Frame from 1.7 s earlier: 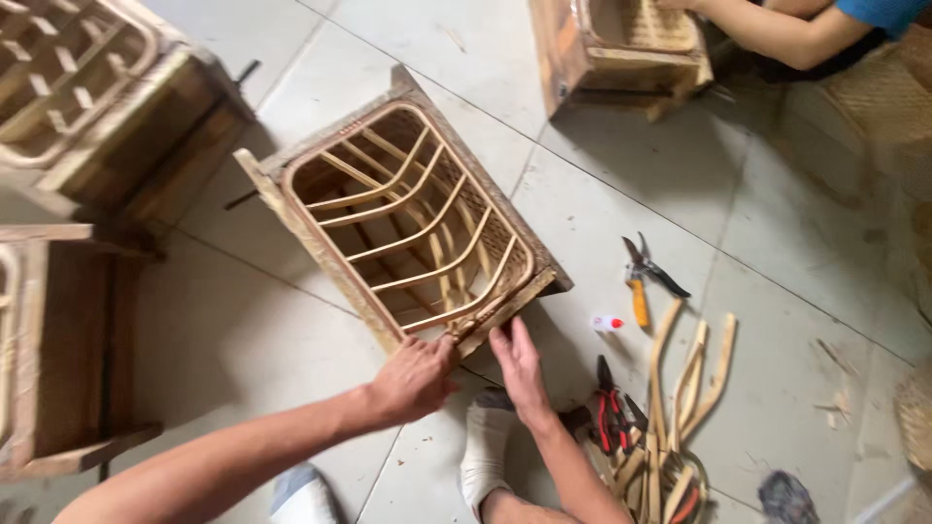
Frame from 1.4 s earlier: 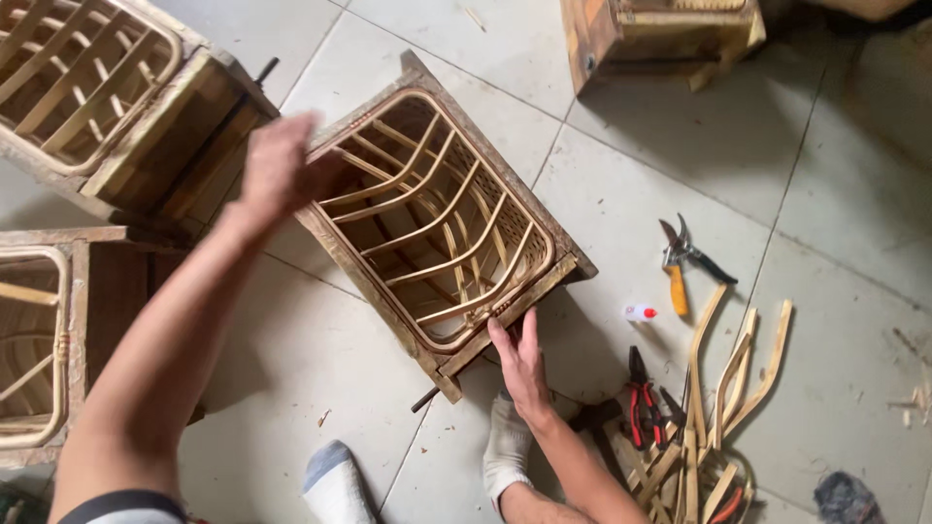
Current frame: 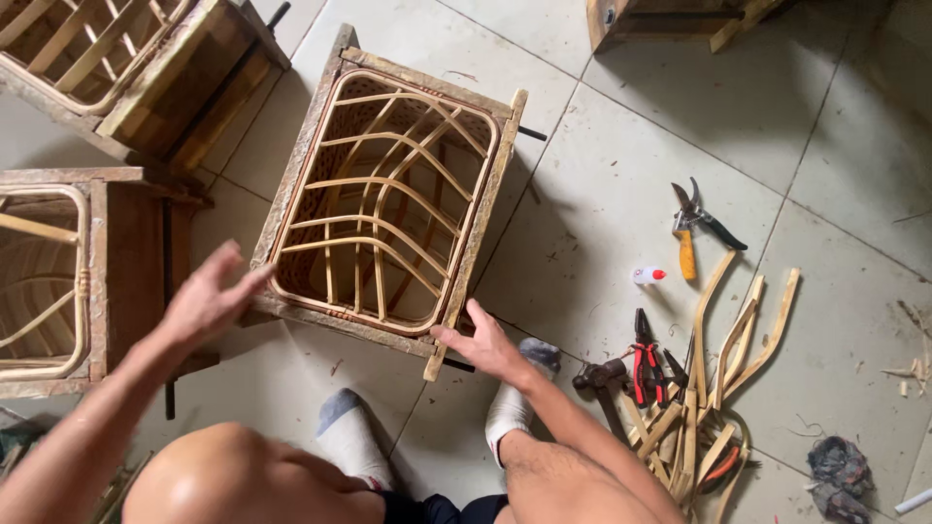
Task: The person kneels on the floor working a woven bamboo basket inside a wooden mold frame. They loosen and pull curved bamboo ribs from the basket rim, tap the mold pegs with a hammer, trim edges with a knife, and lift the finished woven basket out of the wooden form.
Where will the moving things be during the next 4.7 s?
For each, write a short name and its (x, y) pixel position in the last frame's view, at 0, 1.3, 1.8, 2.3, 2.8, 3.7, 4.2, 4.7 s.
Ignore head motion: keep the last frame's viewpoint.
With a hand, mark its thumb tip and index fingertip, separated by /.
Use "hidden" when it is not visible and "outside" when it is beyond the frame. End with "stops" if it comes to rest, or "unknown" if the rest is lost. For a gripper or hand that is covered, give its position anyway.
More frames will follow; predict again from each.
wooden mold frame with woven basket: (390, 201) (398, 242) (401, 226) (416, 203) (416, 200) (426, 202) stops
bunch of short curved bamboo ribs: (382, 196) (382, 196) (382, 196) (411, 198) (387, 210) (431, 197) (398, 176) (422, 181)
left hand: (274, 271)/(237, 244) (372, 472)/(362, 392) (377, 420)/(366, 363) (374, 308)/(327, 265) (371, 305)/(325, 262) (378, 269)/(327, 232) stops
right hand: (439, 333)/(453, 298) (550, 312)/(540, 305) (528, 283)/(536, 256) (384, 271)/(398, 252) (397, 257)/(386, 243) (416, 207)/(408, 200) (418, 179)/(409, 163) (403, 182)/(408, 184)

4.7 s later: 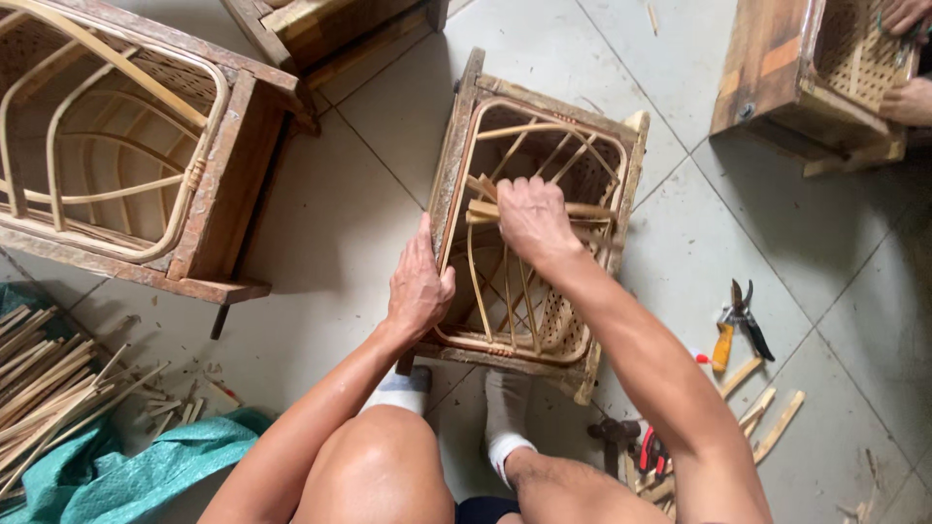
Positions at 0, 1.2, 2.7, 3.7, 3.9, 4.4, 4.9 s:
wooden mold frame with woven basket: (533, 230) (512, 233) (499, 235) stops
bunch of short curved bamboo ribs: (536, 208) (670, 248) (528, 223) outside outside outside outside
bunch of long pale bamboo ribs: (505, 284) (505, 284) (539, 236) (503, 271) (482, 275) (495, 267) hidden
left hand: (450, 268)/(419, 211) (430, 270)/(408, 217) (568, 109)/(526, 149) (530, 152)/(515, 166) (530, 158)/(517, 169) (539, 151)/(530, 161) unknown
right hand: (512, 200)/(513, 202) (661, 232)/(652, 244) (550, 165)/(530, 185) outside outside outside outside

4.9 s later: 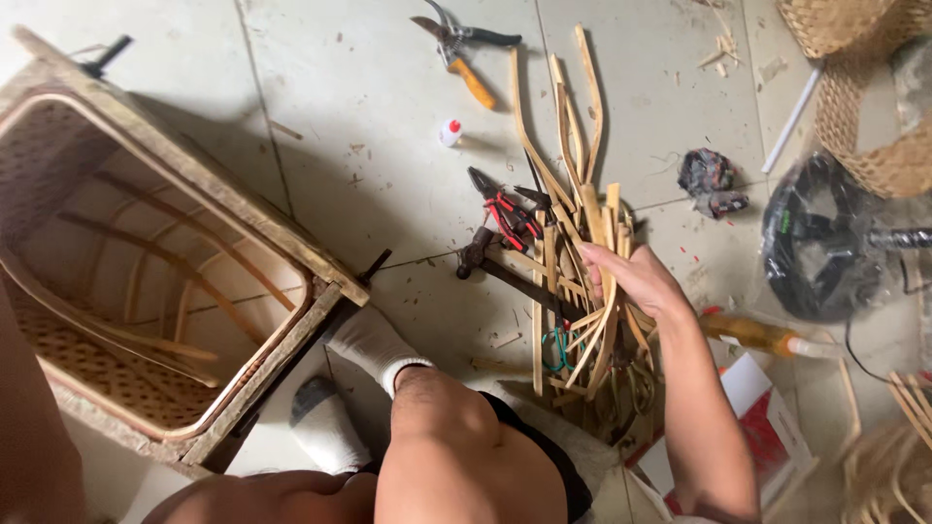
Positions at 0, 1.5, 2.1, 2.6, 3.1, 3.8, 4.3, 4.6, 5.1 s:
wooden mold frame with woven basket: (131, 265) (131, 265) (131, 265) (131, 265) (109, 261) (110, 269) (140, 237) (147, 253) (188, 267)
bunch of short curved bamboo ribs: (604, 277) (237, 50) (230, 199) (394, 85) (522, 272) (459, 292) (501, 279) (433, 310) hidden
bunch of long pale bamboo ribs: hidden (263, 198) (227, 227) (394, 111) (530, 293) (468, 305) (507, 283) (441, 311) hidden
pair of long brown bamboo ribs: (182, 250) (182, 250) (182, 250) (182, 250) (182, 250) (182, 250) (182, 250) (182, 250) (216, 238)
right hand: (586, 247)/(588, 262) (257, 28)/(260, 24) (259, 137)/(238, 147) (393, 98)/(396, 112) (495, 260)/(499, 256) (449, 293)/(457, 254) (479, 336)/(481, 316) (360, 233)/(358, 191) (144, 214)/(142, 204)

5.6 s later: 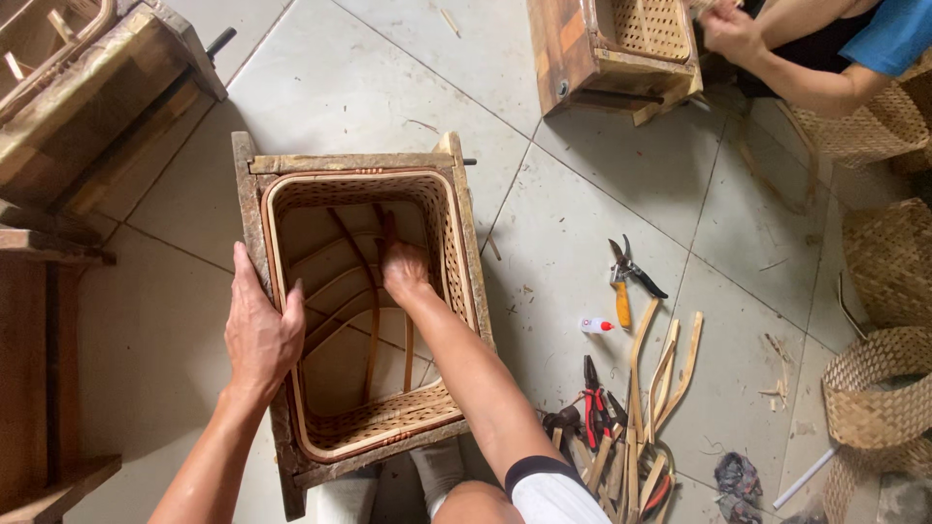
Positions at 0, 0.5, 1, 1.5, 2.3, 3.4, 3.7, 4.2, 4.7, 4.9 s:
wooden mold frame with woven basket: (370, 310) (372, 303) (371, 303) (381, 285) (378, 283) (373, 291) (367, 297) (359, 297) (360, 296) (354, 300)
pair of long brown bamboo ribs: (390, 291) (377, 295) (368, 281) (368, 280) (212, 234) (224, 221) (220, 219) (212, 218) stops
bunch of thin bent bamboo ribs: (342, 287) (342, 287) (342, 287) (342, 287) (342, 287) (349, 297) (352, 293) (358, 294) (356, 295) (364, 313)
left hand: (298, 288)/(231, 244) (302, 281)/(232, 241) (304, 273)/(236, 242) (298, 260)/(248, 236) (289, 268)/(283, 283) (298, 297)/(257, 309) (292, 300)/(253, 316) (289, 299)/(246, 319) stops
right hand: (396, 244)/(388, 198) (366, 261)/(359, 268) (342, 254)/(321, 200) (344, 254)/(327, 216) (330, 229)/(338, 200) (353, 267)/(344, 262) (325, 267)/(330, 244) (348, 264)/(340, 257) (335, 279)/(346, 282) (355, 294)/(354, 289)

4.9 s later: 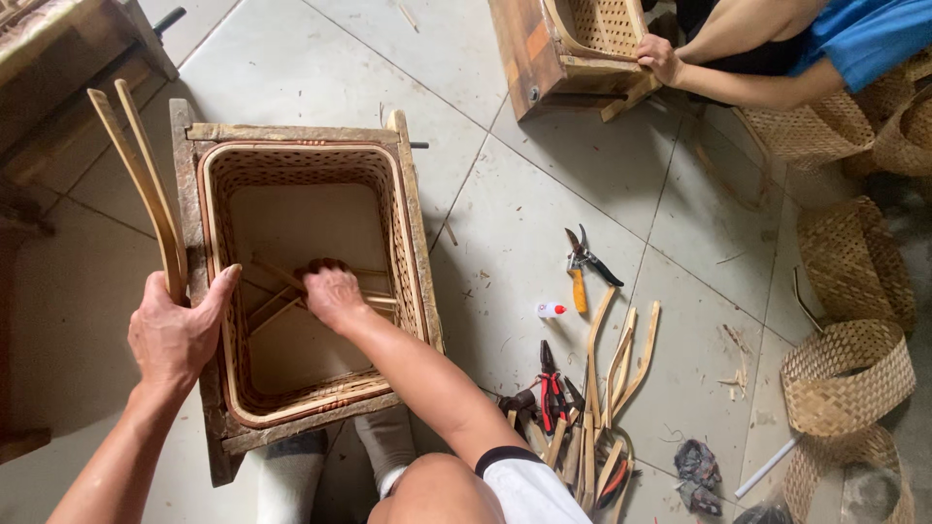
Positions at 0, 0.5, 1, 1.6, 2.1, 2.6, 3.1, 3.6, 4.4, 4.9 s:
wooden mold frame with woven basket: (306, 284) (306, 283) (303, 281) (324, 257) (327, 255) (327, 256) (309, 263) stops
pair of long brown bamboo ribs: (153, 196) (153, 198) (153, 193) (168, 178) (158, 191) (164, 185) (269, 223) outside outside hidden
bunch of thin bent bamboo ribs: (313, 294) (308, 293) (310, 305) (321, 303) (266, 265) (269, 247) (264, 189) outside outside hidden
left hand: (230, 275)/(186, 295) (231, 276)/(188, 295) (231, 274)/(187, 290) (244, 260)/(205, 275) (215, 257)/(207, 282) (229, 259)/(205, 280) (263, 276)/(254, 254) (167, 276)/(165, 230) outside (205, 490)/(154, 463)
right hand: (305, 276)/(305, 271) (292, 304)/(301, 295) (296, 299)/(293, 299) (295, 311)/(311, 301) (243, 228)/(251, 241) (236, 224)/(241, 246) (275, 197)/(256, 207) outside (353, 191)/(335, 185) (449, 372)/(466, 328)

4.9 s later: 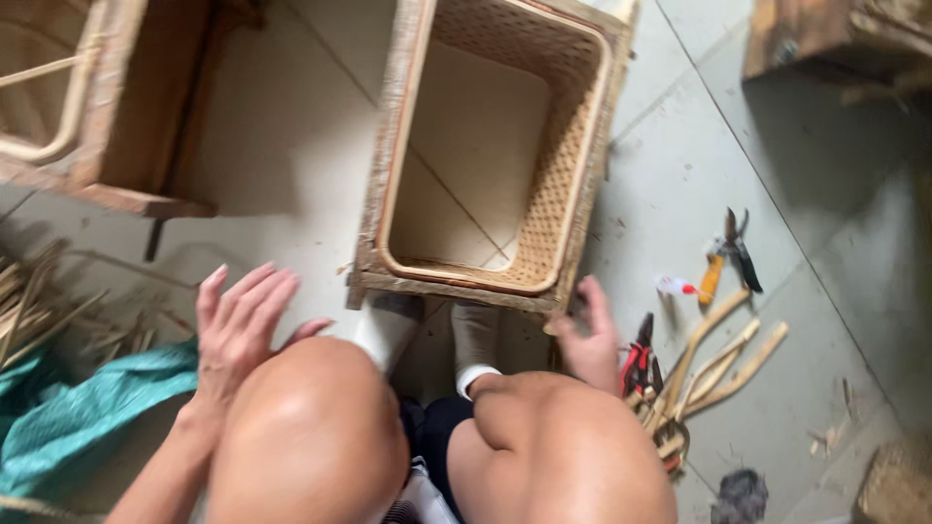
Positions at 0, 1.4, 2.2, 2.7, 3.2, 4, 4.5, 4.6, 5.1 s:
wooden mold frame with woven basket: (492, 143) (483, 165) (481, 153) (495, 143) (485, 135) (463, 129) (474, 122) stops
small dark metal socket wrench: hidden (594, 376) (614, 393) (624, 370) (561, 316) (529, 297) (544, 298) (550, 300) (549, 305)
left hand: (317, 323)/(287, 281) (397, 282)/(408, 249) (415, 283)/(422, 240) (419, 285)/(423, 245) (397, 282)/(400, 242) (347, 272)/(337, 262) (355, 266)/(335, 263) (357, 265)/(338, 261) (362, 258)/(346, 242)
right hand: (555, 311)/(588, 275) (536, 430)/(560, 411) (602, 402)/(615, 376) (607, 370)/(620, 359) (551, 324)/(558, 306) (505, 322)/(508, 314) (520, 312)/(522, 296) (520, 309)/(520, 296) (548, 310)/(554, 307)

